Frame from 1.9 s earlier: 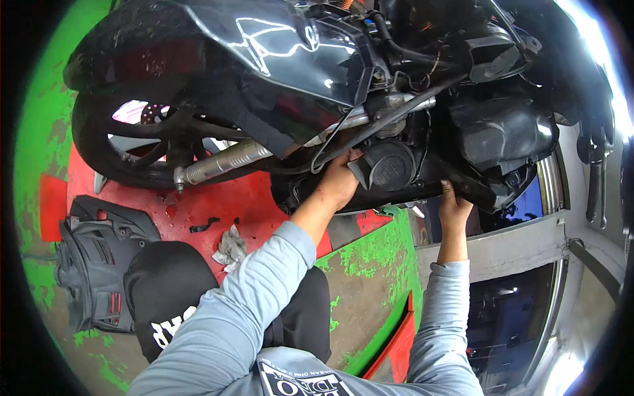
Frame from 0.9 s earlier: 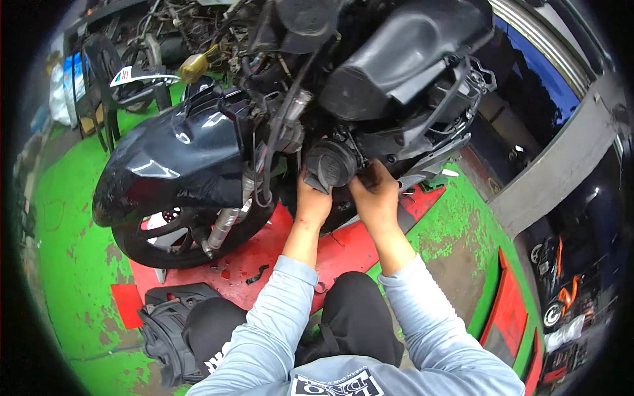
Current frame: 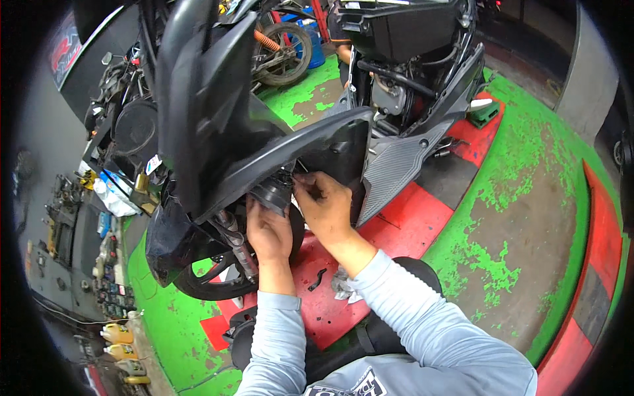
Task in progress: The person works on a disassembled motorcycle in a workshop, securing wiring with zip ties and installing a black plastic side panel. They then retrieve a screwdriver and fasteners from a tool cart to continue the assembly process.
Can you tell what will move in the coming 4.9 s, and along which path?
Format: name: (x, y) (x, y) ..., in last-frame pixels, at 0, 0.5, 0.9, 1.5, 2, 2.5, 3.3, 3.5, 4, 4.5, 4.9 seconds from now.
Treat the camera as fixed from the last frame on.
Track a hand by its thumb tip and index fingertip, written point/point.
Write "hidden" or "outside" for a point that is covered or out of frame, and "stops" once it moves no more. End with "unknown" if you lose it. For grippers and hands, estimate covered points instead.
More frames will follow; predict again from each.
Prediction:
round black horn: (271, 192) (262, 192) (252, 193) (260, 190) (281, 192) (304, 171) (294, 167) (296, 159) (289, 170) (290, 179) (315, 164)
left hand: (254, 204)/(257, 180) (243, 196)/(245, 169) (266, 191)/(243, 171) (274, 191)/(248, 168) (235, 193)/(251, 164) (263, 168)/(277, 134) (292, 177)/(264, 141) (295, 179)/(264, 140) (300, 180)/(249, 142) (275, 171)/(269, 142) (300, 160)/(294, 136)
right hand: (298, 183)/(302, 182) (297, 170)/(287, 174) (285, 159)/(281, 166) (286, 148)/(279, 158) (298, 151)/(293, 155) (310, 127)/(308, 127) (294, 130)/(303, 123) (304, 127)/(310, 119) (278, 128)/(292, 113) (274, 163)/(287, 146) (272, 158)/(280, 138)

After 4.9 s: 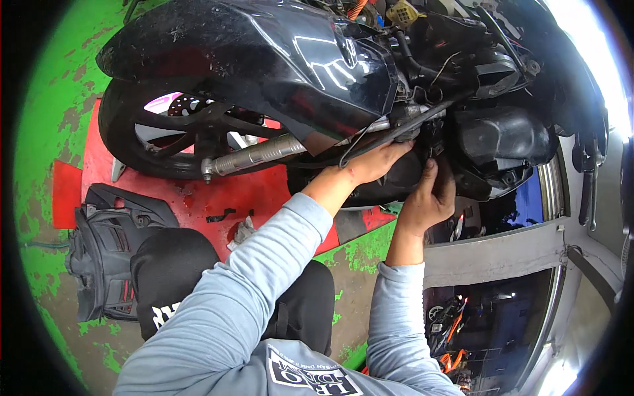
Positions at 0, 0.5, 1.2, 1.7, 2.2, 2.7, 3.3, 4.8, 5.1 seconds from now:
left hand: (396, 155)/(412, 144) (406, 161)/(411, 137) (403, 151)/(411, 129) (420, 141)/(414, 127) (427, 135)/(419, 117) (421, 157)/(423, 139) (423, 140)/(420, 122) (399, 145)/(398, 130) (366, 157)/(356, 128)
right hand: (433, 162)/(440, 157) (435, 169)/(431, 147) (432, 156)/(428, 145) (435, 153)/(425, 138) (432, 156)/(411, 151) (428, 160)/(417, 147) (420, 168)/(433, 143) (394, 234)/(407, 216) (370, 250)/(375, 238)

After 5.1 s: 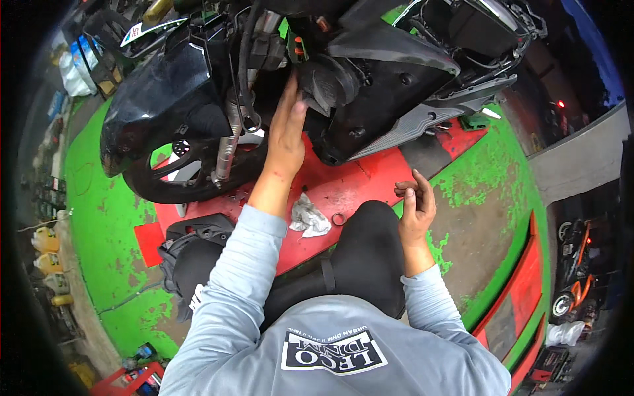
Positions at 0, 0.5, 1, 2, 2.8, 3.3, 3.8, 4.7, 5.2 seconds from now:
black plastic side panel: (381, 94) (380, 94) (398, 87) (393, 100) (402, 97) (410, 86) (414, 91) (384, 113) (368, 110)
left hand: (295, 99)/(297, 73) (326, 174)/(308, 141) (347, 171)/(324, 128) (360, 167)/(331, 132) (361, 167)/(331, 126) (363, 154)/(336, 121) (352, 157)/(331, 121) (349, 162)/(323, 127) (349, 159)/(325, 129)
right hand: (409, 188)/(414, 172) (354, 147)/(355, 131) (360, 149)/(358, 130) (404, 89)/(386, 87) (401, 76)/(384, 74) (387, 80)/(374, 78) (377, 82)/(366, 78) (367, 89)/(366, 84) (351, 98)/(355, 92)

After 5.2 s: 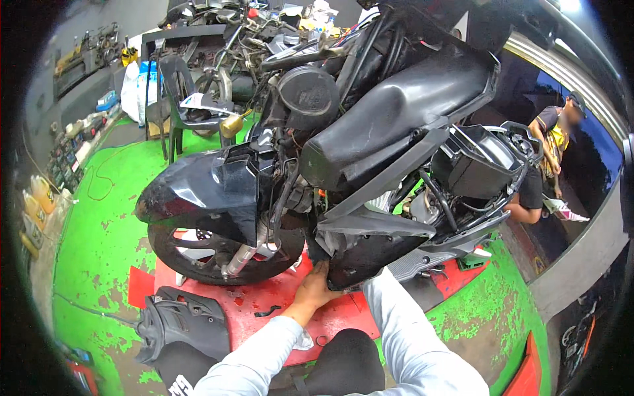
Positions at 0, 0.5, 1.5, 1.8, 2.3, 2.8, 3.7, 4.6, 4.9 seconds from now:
black plastic side panel: (367, 252) (364, 252) (363, 239) (355, 243) (375, 238) (375, 238) hidden hidden hidden
left hand: (342, 291)/(327, 261) (341, 293)/(317, 259) (319, 292)/(305, 260) (317, 291)/(301, 258) (301, 308)/(294, 265) (220, 340)/(226, 332) unknown
right hand: (356, 239)/(361, 233) (348, 236)/(355, 229) (338, 250)/(347, 241) (374, 250)/(372, 244) (373, 257)/(372, 257) (367, 261)/(374, 249) (255, 358)/(259, 353) (90, 179)/(96, 184) (99, 195)/(106, 199)

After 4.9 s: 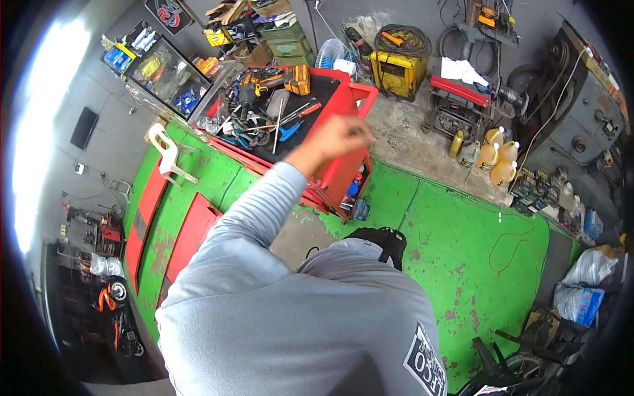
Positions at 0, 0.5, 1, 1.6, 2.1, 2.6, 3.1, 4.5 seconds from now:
orange-handled screwdriver: (292, 116) (292, 116) (298, 113) (267, 79) (350, 268) (439, 362) (484, 368) (502, 361)
left hand: (369, 139)/(366, 137) (264, 113)/(264, 113) (278, 126)/(278, 126) (249, 89)/(244, 92) (335, 267)/(333, 267) (426, 361)/(426, 362) (484, 360)/(486, 359) (499, 355)/(498, 354)
right hand: (427, 324)/(429, 323) (453, 278)/(454, 278) (468, 253)/(468, 253) (478, 222)/(478, 222) (488, 189)/(487, 188) (419, 225)/(408, 221) (375, 262)/(369, 255) (255, 192)/(247, 184)

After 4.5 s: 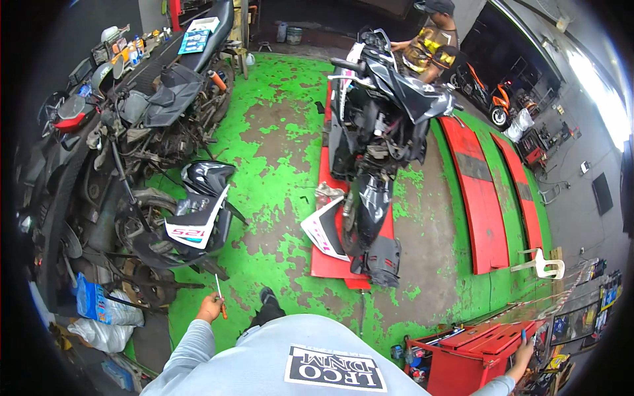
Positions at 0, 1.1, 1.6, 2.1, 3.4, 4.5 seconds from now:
orange-handled screwdriver: (221, 299) (197, 187) (209, 140) (210, 105) (246, 78) (271, 60)
small blue-handled tool: (524, 338) (296, 153) (286, 139) (318, 142) (339, 152) hidden
left hand: (223, 299)/(223, 299) (198, 182)/(201, 180) (210, 135)/(213, 136) (215, 100)/(217, 101) (253, 73)/(253, 76) (226, 58)/(227, 60)
right hand: (524, 339)/(527, 337) (296, 156)/(299, 158) (282, 141)/(287, 142) (311, 141)/(315, 148) (327, 148)/(332, 153) (269, 63)/(269, 63)

